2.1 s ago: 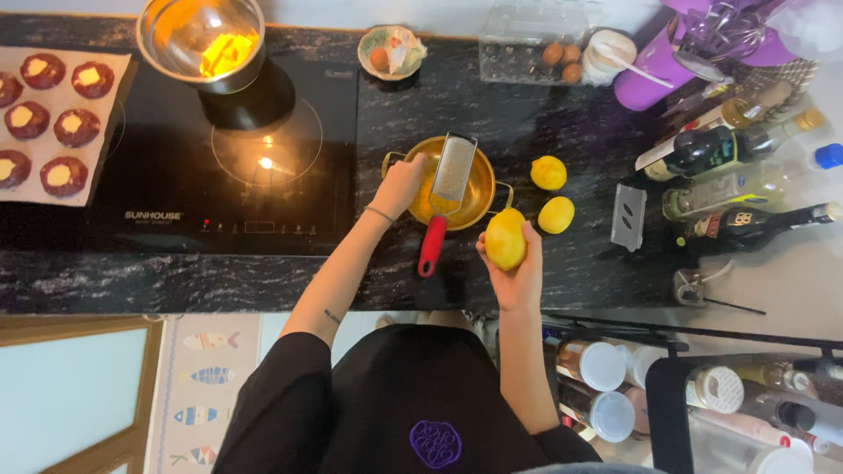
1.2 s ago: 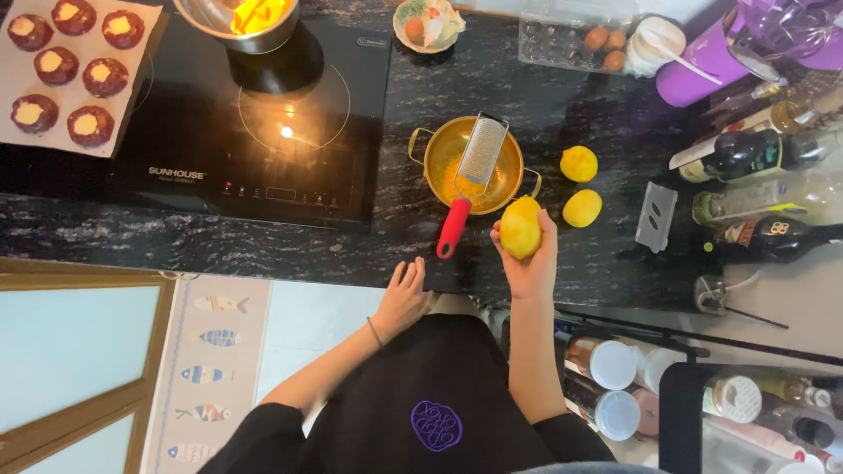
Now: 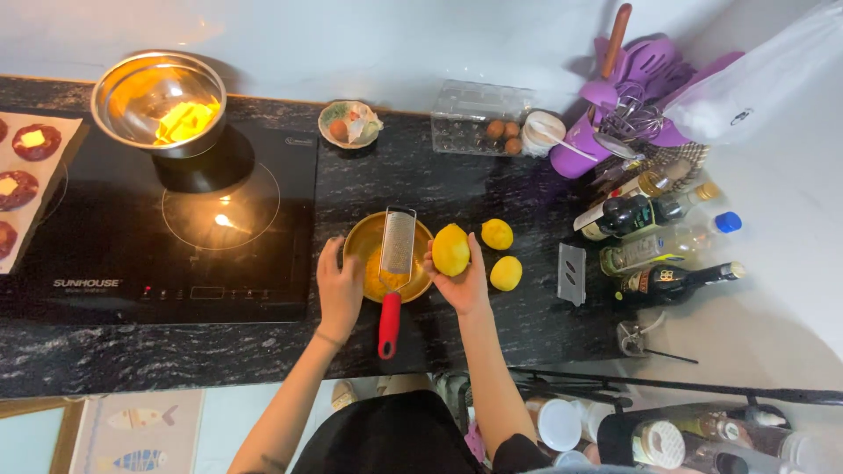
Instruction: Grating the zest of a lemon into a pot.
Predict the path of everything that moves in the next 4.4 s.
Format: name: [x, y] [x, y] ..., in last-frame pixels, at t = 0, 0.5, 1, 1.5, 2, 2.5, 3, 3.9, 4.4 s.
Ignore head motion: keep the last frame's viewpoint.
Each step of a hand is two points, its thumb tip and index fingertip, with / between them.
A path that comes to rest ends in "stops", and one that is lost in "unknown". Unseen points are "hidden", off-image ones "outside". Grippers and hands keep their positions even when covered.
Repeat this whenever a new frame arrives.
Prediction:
large yellow lemon: [450, 250] [448, 251] [447, 251] [443, 255] [452, 260] [448, 258] [436, 253] [445, 223] [441, 251]
metal grater with red handle: [395, 270] [395, 270] [395, 270] [397, 272] [401, 266] [401, 266] [407, 269] [410, 284] [409, 282]
left hand: [360, 265]/[355, 260] [383, 275]/[376, 274] [373, 265]/[369, 259] [400, 312]/[406, 328] [380, 336]/[377, 309] [375, 258]/[367, 253] [412, 313]/[412, 318] [412, 333]/[407, 331] [410, 323]/[409, 317]
right hand: [474, 234]/[442, 235] [471, 234]/[439, 236] [470, 234]/[441, 236] [464, 239]/[437, 241] [473, 244]/[448, 243] [469, 243]/[442, 243] [441, 243]/[442, 234] [440, 213]/[453, 204] [440, 240]/[446, 223]

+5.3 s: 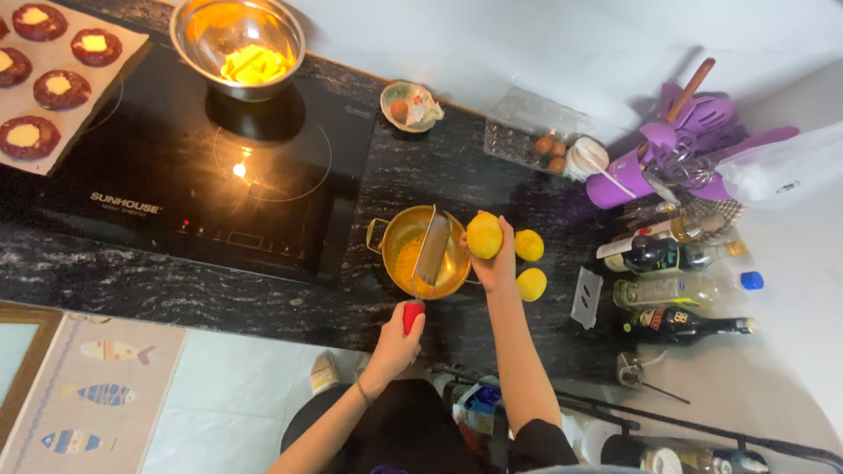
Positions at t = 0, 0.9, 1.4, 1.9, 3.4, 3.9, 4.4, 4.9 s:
large yellow lemon: [483, 236] [455, 238] [448, 249] [472, 234] [444, 256] [474, 245] [454, 259] [470, 240]
right hand: [502, 218]/[482, 212] [444, 231]/[461, 224] [431, 253]/[446, 233] [460, 224]/[474, 217] [441, 251]/[458, 234] [495, 232]/[478, 227] [443, 262]/[457, 240] [456, 246]/[472, 226]

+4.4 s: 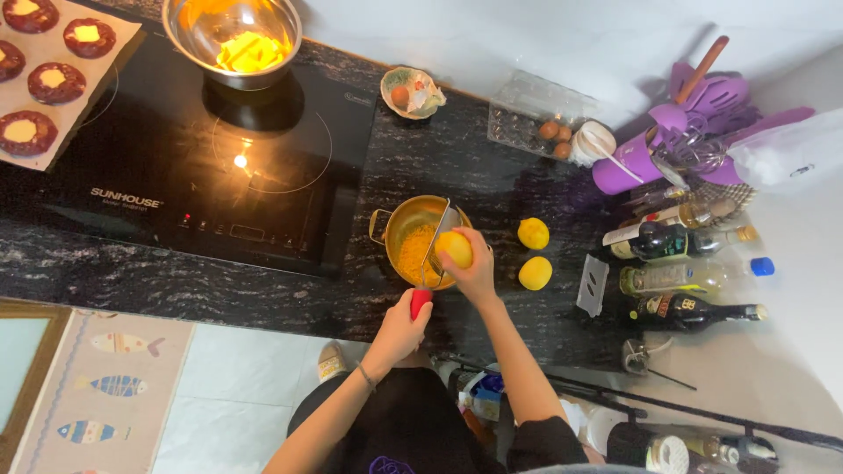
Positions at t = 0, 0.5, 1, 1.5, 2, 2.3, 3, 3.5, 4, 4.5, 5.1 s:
large yellow lemon: [454, 250] [471, 231] [480, 247] [454, 249] [477, 227] [474, 239] [448, 249] [457, 225] [471, 235] [457, 245] [455, 243]
metal grater with red handle: [433, 263] [431, 272] [431, 261] [430, 259] [436, 267] [428, 255] [431, 260] [420, 249] [435, 250] [429, 249] [433, 261]
left hand: [430, 304]/[427, 297] [423, 311]/[423, 302] [423, 298]/[424, 291] [429, 300]/[427, 292] [427, 304]/[427, 297] [423, 294]/[422, 287] [432, 301]/[427, 293] [417, 288]/[417, 284] [431, 291]/[430, 283] [428, 288]/[426, 282] [431, 303]/[428, 294]
right hand: [443, 253]/[457, 231] [457, 237]/[473, 217] [503, 225]/[474, 228] [443, 251]/[461, 230] [464, 223]/[482, 209] [496, 222]/[470, 225] [444, 243]/[462, 226] [460, 214]/[459, 206] [477, 232]/[474, 218] [447, 247]/[457, 229] [452, 241]/[465, 220]

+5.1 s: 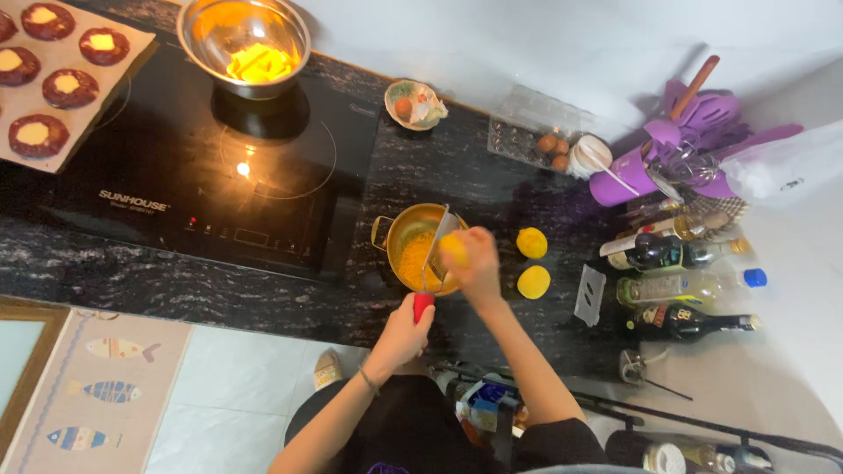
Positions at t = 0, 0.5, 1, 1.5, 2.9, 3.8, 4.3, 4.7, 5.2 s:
large yellow lemon: [454, 250] [482, 233] [457, 248] [457, 246] [450, 244] [460, 246] [456, 251] [456, 237] [471, 236]
metal grater with red handle: [433, 267] [423, 262] [431, 256] [432, 264] [426, 257] [430, 252] [429, 249] [428, 262] [431, 259]
left hand: [432, 309]/[428, 300] [419, 301]/[418, 294] [428, 293]/[427, 289] stops
right hand: [452, 248]/[464, 227] [501, 217]/[478, 219] [449, 248]/[463, 228] [442, 254]/[460, 229] [436, 257]/[447, 231] [452, 248]/[465, 227] [442, 261]/[461, 221] [443, 244]/[458, 222] [462, 238]/[477, 219]

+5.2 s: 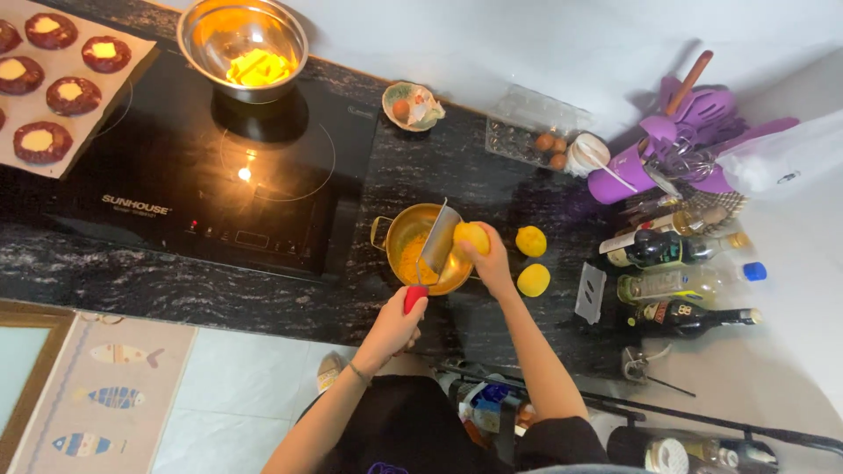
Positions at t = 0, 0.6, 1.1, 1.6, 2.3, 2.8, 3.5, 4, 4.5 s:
large yellow lemon: [470, 240] [473, 250] [448, 241] [475, 237] [454, 256] [478, 248] [459, 248] [485, 231] [479, 245]
left hand: [424, 300]/[425, 297] [436, 297]/[434, 292] [426, 292]/[424, 289] [428, 297]/[425, 293] [430, 297]/[427, 292] [415, 293]/[413, 288] [427, 296]/[423, 292] [434, 315]/[425, 300] [423, 302]/[414, 290]
right hand: [462, 242]/[476, 223] [473, 243]/[472, 233] [435, 240]/[459, 222] [494, 223]/[471, 225] [446, 252]/[462, 231] [500, 228]/[472, 232] [463, 244]/[467, 231] [472, 227]/[490, 220] [496, 234]/[486, 225]

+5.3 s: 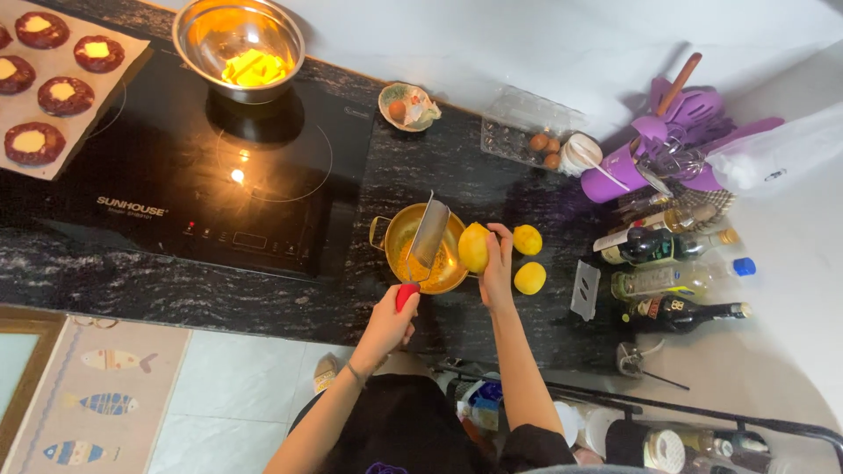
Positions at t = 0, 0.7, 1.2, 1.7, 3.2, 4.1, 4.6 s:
large yellow lemon: [474, 248] [479, 257] [499, 265] [501, 261] [497, 261] [492, 261] [504, 258]
metal grater with red handle: [421, 258] [418, 236] [455, 203] stops
left hand: [417, 296]/[414, 295] [408, 258]/[412, 274] [495, 263]/[501, 238] [509, 259]/[510, 245] [491, 259]/[498, 247] [500, 387]/[503, 375] [501, 274]/[511, 254]
right hand: [491, 235]/[486, 227] [493, 248]/[491, 236] [506, 255]/[505, 240] [504, 251]/[505, 235] [498, 251]/[500, 234] [499, 254]/[500, 236] [501, 256]/[511, 238]

